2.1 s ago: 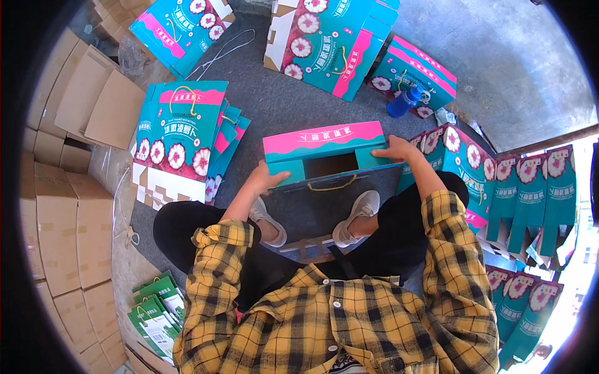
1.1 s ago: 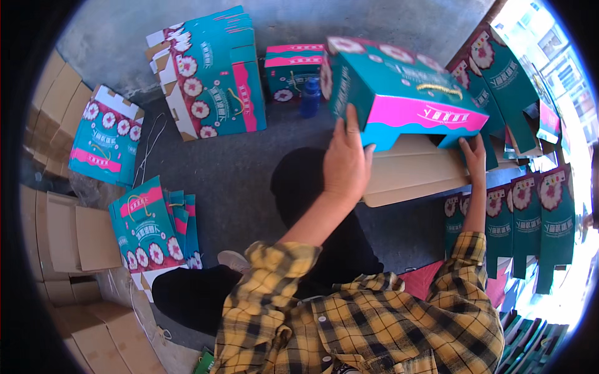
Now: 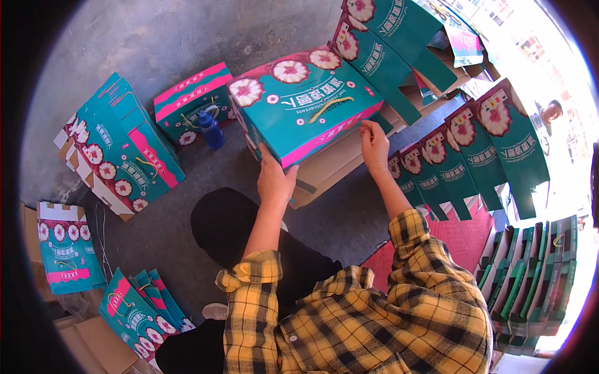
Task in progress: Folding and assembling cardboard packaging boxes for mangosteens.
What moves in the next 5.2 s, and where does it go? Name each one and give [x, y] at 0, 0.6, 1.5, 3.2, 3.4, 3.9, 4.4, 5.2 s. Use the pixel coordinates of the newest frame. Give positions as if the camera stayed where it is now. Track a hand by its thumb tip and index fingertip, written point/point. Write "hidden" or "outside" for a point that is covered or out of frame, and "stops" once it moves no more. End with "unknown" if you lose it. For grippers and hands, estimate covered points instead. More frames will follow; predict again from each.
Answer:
teal and pink mangosteen box: [307, 117] [306, 113] [344, 84] stops
left hand: [297, 164]/[259, 143] [300, 168]/[263, 149] [279, 239]/[269, 222] [321, 225]/[314, 211] [320, 224]/[313, 211] [315, 226]/[307, 211] [295, 306]/[283, 279] [181, 326]/[185, 318]
right hand: [368, 126]/[365, 120] [327, 131]/[319, 120] [255, 173]/[265, 166] [302, 133]/[304, 143] [306, 132]/[308, 140] [254, 160]/[247, 175] [213, 192]/[210, 189] [208, 205]/[204, 194]

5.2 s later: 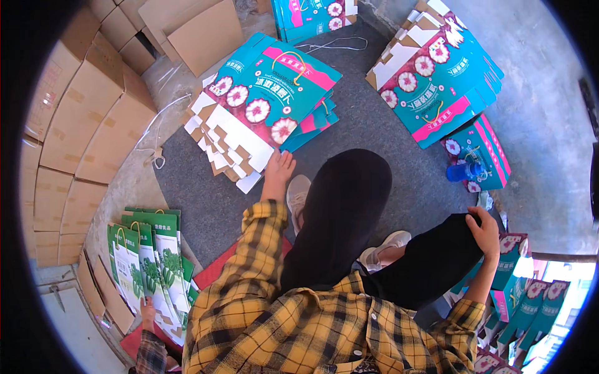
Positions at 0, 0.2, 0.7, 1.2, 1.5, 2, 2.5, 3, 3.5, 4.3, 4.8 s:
teal and pink mangosteen box: [265, 101] [267, 99] [255, 92] [319, 31] [425, 112] [436, 168] [426, 176] [440, 180] [440, 186] [454, 181] [457, 182]
left hand: [277, 145]/[283, 149] [268, 139]/[280, 144] [248, 121]/[251, 122] [284, 73]/[282, 69] [378, 127]/[368, 126] [388, 158]/[386, 150] [385, 120]/[385, 116] [392, 112]/[388, 99] [417, 194]/[413, 141] [403, 196]/[433, 178] [407, 214]/[432, 188]
right hand: [470, 215]/[472, 208] [471, 219]/[473, 211] [474, 222]/[476, 215] [475, 226]/[479, 219] [475, 223]/[479, 218] [482, 229]/[484, 222] [507, 200]/[510, 191] [468, 189]/[462, 192] [462, 154]/[451, 160] [478, 161]/[482, 159] [484, 140]/[489, 142]

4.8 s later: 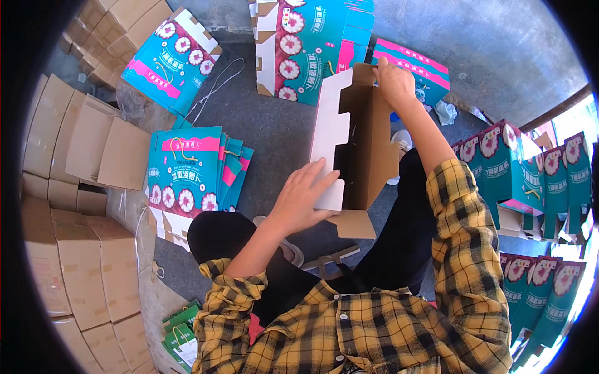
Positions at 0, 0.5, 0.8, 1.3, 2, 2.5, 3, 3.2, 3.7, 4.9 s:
teal and pink mangosteen box: [354, 148] [353, 150] [354, 152] [353, 153] [321, 154] [320, 154] [320, 152] [315, 154] [318, 169] [334, 162]
left hand: [333, 209]/[337, 170] [339, 212]/[337, 182] [332, 214]/[328, 191] [370, 219]/[367, 193] [289, 186]/[278, 176] [311, 191]/[299, 168] [314, 191]/[303, 171] [297, 187]/[277, 167] [242, 178]/[262, 178] [260, 187]/[267, 183]
right hand: [377, 69]/[383, 67] [372, 72]/[379, 72] [371, 106]/[374, 105] [380, 105]/[379, 107] [365, 109]/[369, 112] [352, 156]/[337, 131] [351, 156]/[342, 141] [348, 141]/[346, 126] [367, 95]/[365, 115] [386, 153]/[381, 152]

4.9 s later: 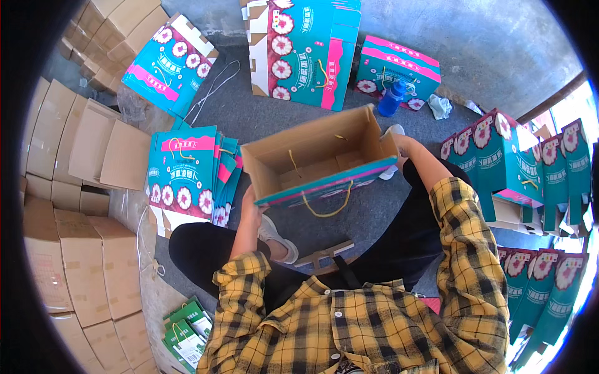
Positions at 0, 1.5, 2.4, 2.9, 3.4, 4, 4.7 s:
teal and pink mangosteen box: [320, 159] [325, 176] [324, 176] [321, 174] [453, 117] [515, 169] [528, 159]
left hand: [249, 185]/[257, 182] [265, 185]/[263, 180] [283, 197]/[267, 176] [274, 190]/[266, 186] [344, 129]/[326, 103] [481, 178]/[484, 147] [492, 180]/[495, 150]
right hand: [371, 148]/[368, 147] [358, 157]/[357, 131] [377, 146]/[386, 146] [358, 164]/[366, 160] [491, 145]/[504, 125] [530, 209]/[538, 203] [535, 183]/[554, 178]

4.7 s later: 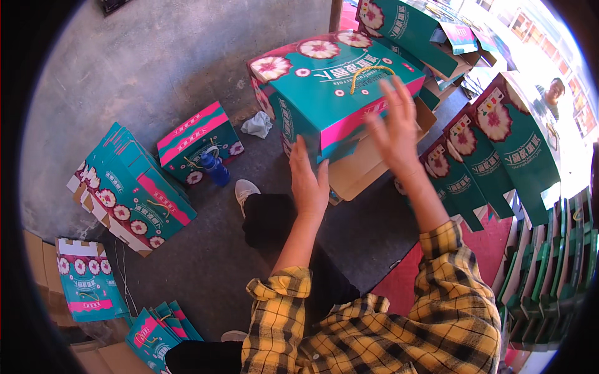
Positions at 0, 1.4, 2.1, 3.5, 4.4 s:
teal and pink mangosteen box: [339, 103] [301, 114] stops
left hand: [329, 158]/[303, 134] [274, 332]/[262, 318] [272, 332]/[260, 317] outside [210, 356]/[212, 350]
right hand: [370, 113]/[388, 81] [257, 288]/[246, 273] [366, 248]/[366, 239] [224, 227]/[218, 218] [227, 223]/[220, 214]

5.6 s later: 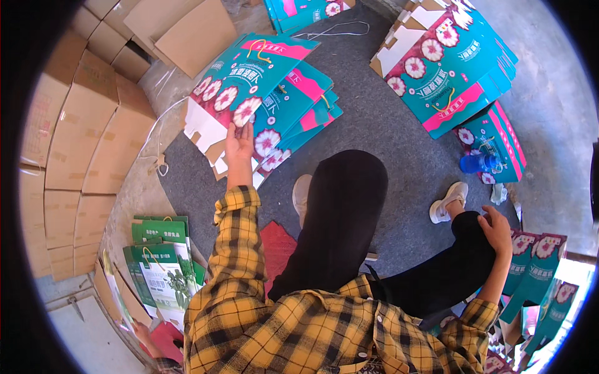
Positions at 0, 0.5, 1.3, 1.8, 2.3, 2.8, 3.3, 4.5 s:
teal and pink mangosteen box: [241, 89] [303, 56] [445, 205] [444, 207] [448, 207] [444, 206] [427, 201] [428, 201]
left hand: [228, 121]/[234, 120] [281, 104]/[277, 94] [405, 253]/[419, 235] [398, 263]/[424, 238] [404, 284]/[427, 241] [421, 242]/[425, 202] [419, 205]/[420, 175] [418, 210]/[421, 178]
right hand: [480, 216]/[484, 206] [483, 219]/[487, 210] [482, 211]/[461, 207] [475, 217]/[463, 207] [476, 213]/[460, 206] [446, 213]/[440, 210] [437, 208]/[432, 207] [432, 211]/[428, 210]

